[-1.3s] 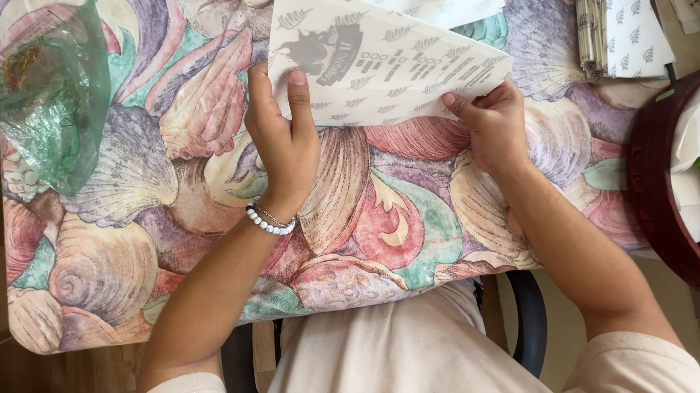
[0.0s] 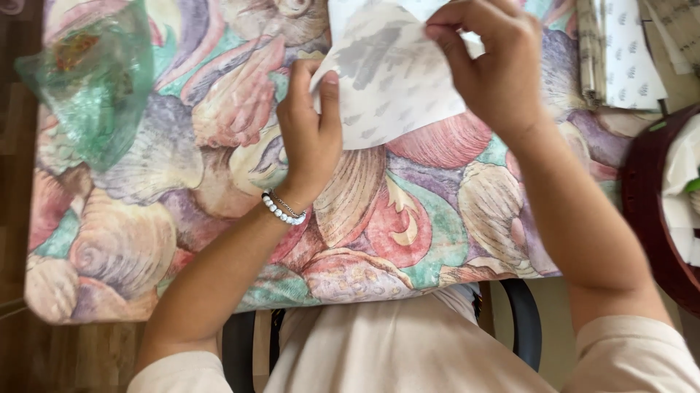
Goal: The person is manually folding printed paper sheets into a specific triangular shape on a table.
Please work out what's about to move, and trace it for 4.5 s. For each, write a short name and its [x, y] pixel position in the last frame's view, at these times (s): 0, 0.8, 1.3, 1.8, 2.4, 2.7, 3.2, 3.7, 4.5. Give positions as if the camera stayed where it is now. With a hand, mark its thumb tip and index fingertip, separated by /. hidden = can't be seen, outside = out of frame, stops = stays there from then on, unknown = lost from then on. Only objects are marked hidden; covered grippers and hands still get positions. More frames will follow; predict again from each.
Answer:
folded white printed paper sheet: [388, 82] [405, 207] stops
left hand: [332, 76]/[333, 77] [350, 139]/[357, 129] [346, 138]/[345, 141] [341, 140]/[341, 148] [345, 144]/[341, 155] [344, 147]/[340, 156] [315, 148]/[313, 157] [346, 167]/[367, 140] [345, 174]/[371, 144]
right hand: [437, 17]/[436, 29] [385, 141]/[391, 140] [383, 141]/[389, 142] [396, 146]/[396, 149] [392, 150]/[396, 152] [394, 148]/[386, 153] [398, 145]/[380, 152] [411, 148]/[405, 153] [427, 160]/[415, 155]

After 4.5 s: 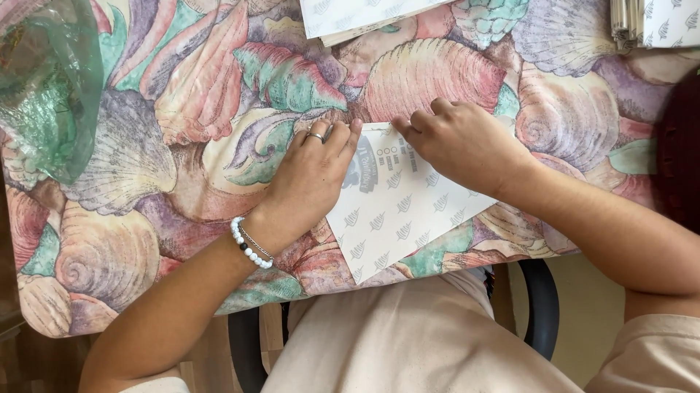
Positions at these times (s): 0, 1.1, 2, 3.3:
left hand: [334, 160]/[359, 123] [352, 163]/[380, 122] [375, 149]/[389, 121] [340, 151]/[386, 122]
right hand: [426, 136]/[412, 130] [467, 130]/[470, 130] [475, 131]/[417, 113] [445, 144]/[417, 109]

